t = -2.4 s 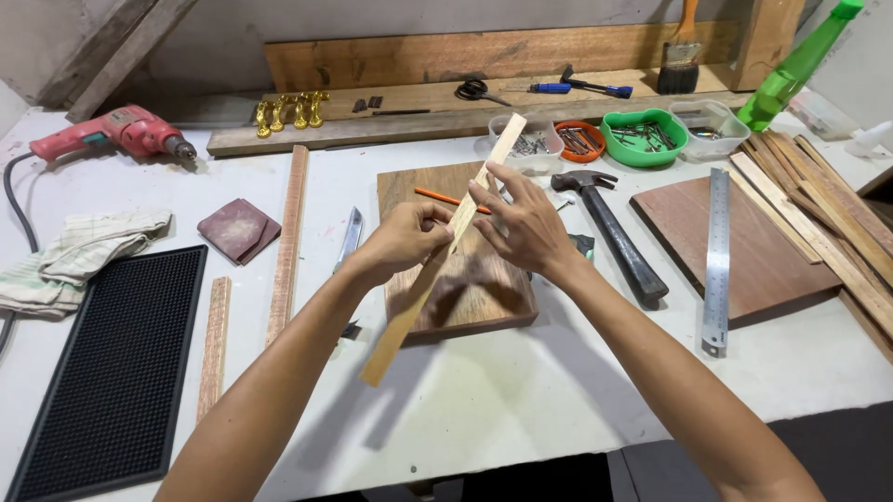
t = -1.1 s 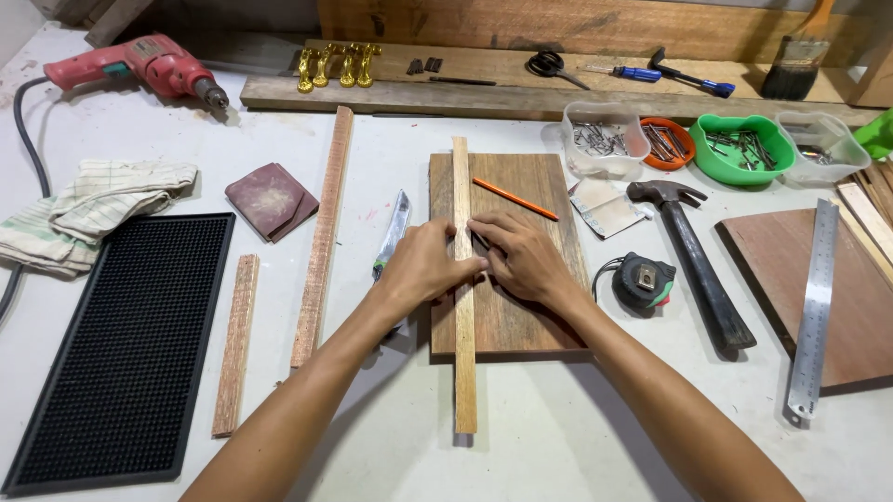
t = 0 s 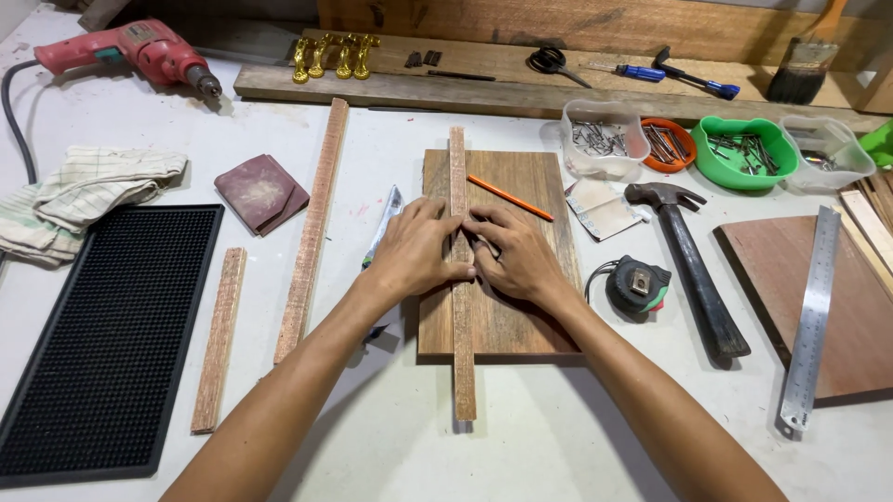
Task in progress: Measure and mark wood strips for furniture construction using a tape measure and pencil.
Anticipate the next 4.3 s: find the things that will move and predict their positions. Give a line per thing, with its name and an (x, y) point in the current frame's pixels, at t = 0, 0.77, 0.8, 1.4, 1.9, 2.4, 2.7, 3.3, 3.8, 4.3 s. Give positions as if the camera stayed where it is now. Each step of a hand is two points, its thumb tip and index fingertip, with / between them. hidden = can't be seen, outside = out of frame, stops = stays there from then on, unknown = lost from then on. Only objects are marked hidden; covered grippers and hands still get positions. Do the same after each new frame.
folded sandpaper with pale backing: (603, 208) (603, 208) (603, 208) (597, 218) (592, 219) (629, 177) (625, 180) (509, 185) (419, 184) (456, 223)
left hand: (471, 281)/(459, 221) (483, 260)/(472, 217) (487, 260)/(477, 220) (594, 217)/(588, 192) (586, 178)/(594, 177) (625, 148)/(639, 146) (616, 169)/(632, 162) (502, 231)/(492, 186) (386, 186)/(396, 183) (441, 244)/(454, 230)
right hand: (480, 246)/(467, 222) (489, 253)/(484, 226) (492, 254)/(488, 228) (641, 220)/(637, 187) (639, 214)/(631, 189) (682, 198)/(687, 140) (694, 207)/(696, 151) (547, 198)/(539, 157) (446, 212)/(445, 211) (457, 274)/(465, 235)

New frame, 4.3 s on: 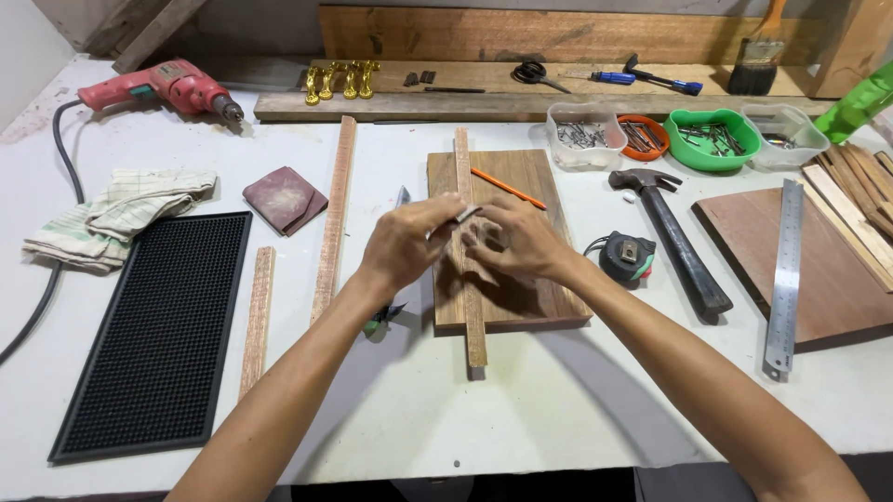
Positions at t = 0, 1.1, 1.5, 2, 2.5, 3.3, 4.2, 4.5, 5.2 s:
folded sandpaper with pale backing: (463, 215) (462, 232) (464, 221) (478, 224) (476, 226) (480, 257) (473, 175) (484, 229) (474, 195)
left hand: (455, 224)/(465, 210) (468, 264)/(476, 228) (465, 243)/(467, 227) (473, 245)/(469, 239) (474, 251)/(471, 235) (479, 277)/(473, 258) (465, 186)/(466, 182) (476, 244)/(471, 232) (464, 206)/(460, 202)
right hand: (470, 253)/(473, 220) (478, 287)/(484, 188) (479, 294)/(482, 191) (479, 293)/(483, 192) (481, 296)/(483, 192) (478, 295)/(475, 210) (477, 287)/(491, 178) (480, 289)/(486, 189) (480, 285)/(489, 186)

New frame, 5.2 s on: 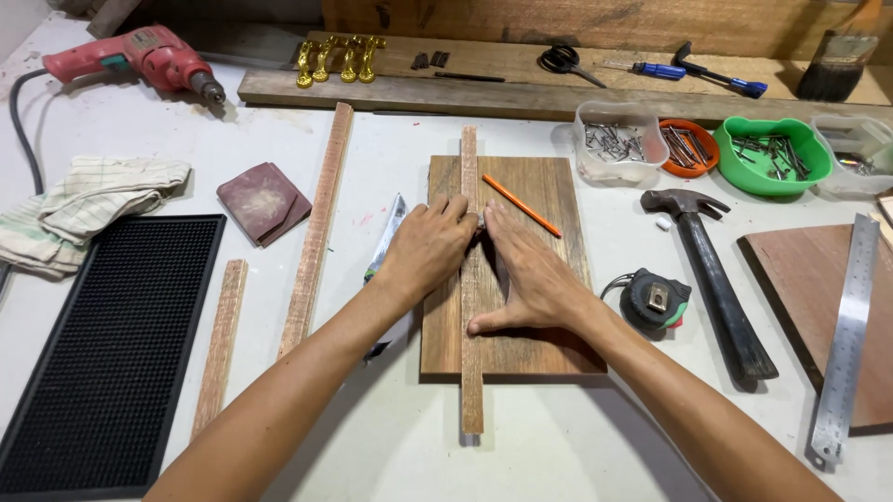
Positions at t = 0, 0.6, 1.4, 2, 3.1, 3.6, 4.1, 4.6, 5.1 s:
folded sandpaper with pale backing: (476, 220) (477, 214) (467, 280) (474, 272) (475, 323) (471, 231) (470, 314) (477, 221) (474, 305)
left hand: (464, 229)/(460, 223) (469, 226)/(468, 220) (479, 291)/(464, 273) (481, 273)/(465, 279) (482, 329)/(467, 326) (472, 229)/(461, 234) (472, 318)/(459, 314) (473, 214)/(466, 223) (474, 308)/(459, 307)
right hand: (472, 333)/(494, 211) (469, 333)/(494, 211) (480, 357)/(479, 241) (479, 367)/(483, 245) (477, 372)/(489, 245) (476, 372)/(492, 237) (478, 371)/(487, 241) (476, 368)/(498, 231) (475, 371)/(489, 242)

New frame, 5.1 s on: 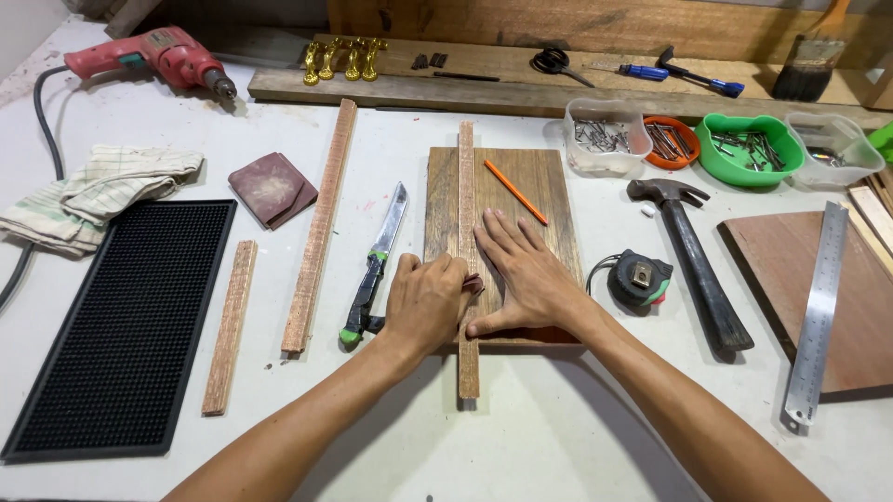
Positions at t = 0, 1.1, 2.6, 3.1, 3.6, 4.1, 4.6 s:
folded sandpaper with pale backing: (472, 283) (471, 282) (484, 283) (525, 293) (515, 299) (537, 298) (537, 298)
left hand: (471, 286)/(457, 286) (473, 287)/(457, 285) (462, 269)/(461, 274) (534, 288)/(525, 254) (507, 275)/(493, 257) (462, 238)/(453, 175) (463, 259)/(456, 183)
right hand: (473, 344)/(485, 224) (471, 341)/(477, 225) (475, 336)/(485, 226) (521, 348)/(538, 244) (511, 317)/(522, 239) (479, 234)/(481, 174) (464, 255)/(472, 191)

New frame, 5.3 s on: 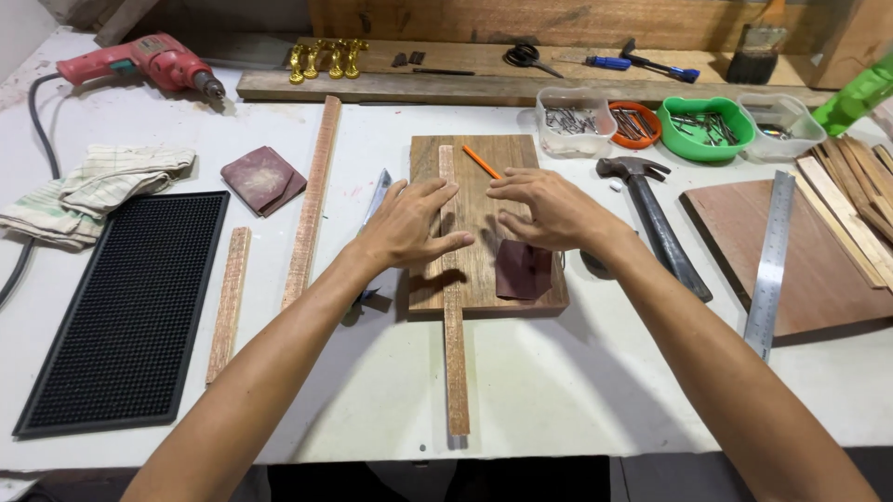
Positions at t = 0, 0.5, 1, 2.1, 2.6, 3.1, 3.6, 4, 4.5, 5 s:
folded sandpaper with pale backing: (523, 271) (510, 267) (508, 217) (399, 198) (438, 223) (426, 204) (426, 229) (424, 203) (423, 169) (422, 242)
left hand: (473, 245)/(451, 186) (504, 247)/(505, 215) (487, 201)/(491, 236) (388, 197)/(391, 183) (439, 239)/(456, 218) (434, 232)/(456, 208) (436, 263)/(453, 231) (435, 230)/(451, 207) (434, 184)/(451, 173) (431, 278)/(449, 250)
right hand: (502, 219)/(492, 195) (538, 257)/(517, 235) (530, 207)/(530, 210) (409, 219)/(406, 217) (456, 268)/(452, 184) (447, 279)/(457, 173) (455, 283)/(456, 188) (448, 282)/(459, 184) (447, 282)/(462, 179) (452, 282)/(449, 191)

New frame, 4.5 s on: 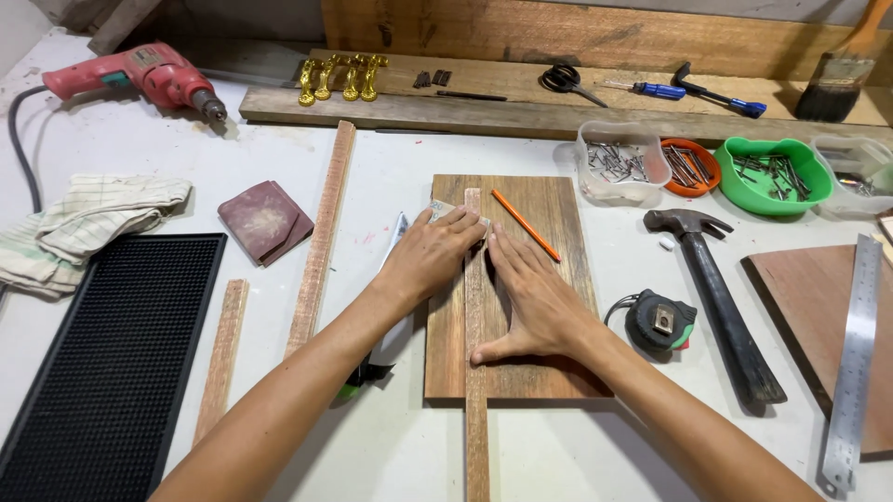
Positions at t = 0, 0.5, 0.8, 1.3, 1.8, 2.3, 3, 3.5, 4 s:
long thin wood strip: (476, 351) (477, 362) (475, 358) (476, 343) (479, 368) (476, 354) (473, 333) (478, 348) (477, 344)
folded sandpaper with pale backing: (452, 216) (447, 314) (450, 266) (453, 195) (450, 286) (445, 249) (442, 197) (444, 289) (440, 249)
left hand: (464, 237)/(484, 223) (457, 358)/(479, 326) (462, 303)/(482, 275) (469, 219)/(483, 206) (462, 322)/(482, 298) (454, 282)/(474, 261) (465, 230)/(472, 215) (466, 333)/(476, 302) (457, 280)/(476, 255)
right hand: (475, 364)/(498, 237) (480, 361)/(482, 252) (478, 366)/(496, 240) (472, 363)/(498, 233) (480, 346)/(486, 248) (494, 249)/(477, 228) (470, 266)/(477, 185) (488, 337)/(491, 263) (483, 336)/(479, 222)

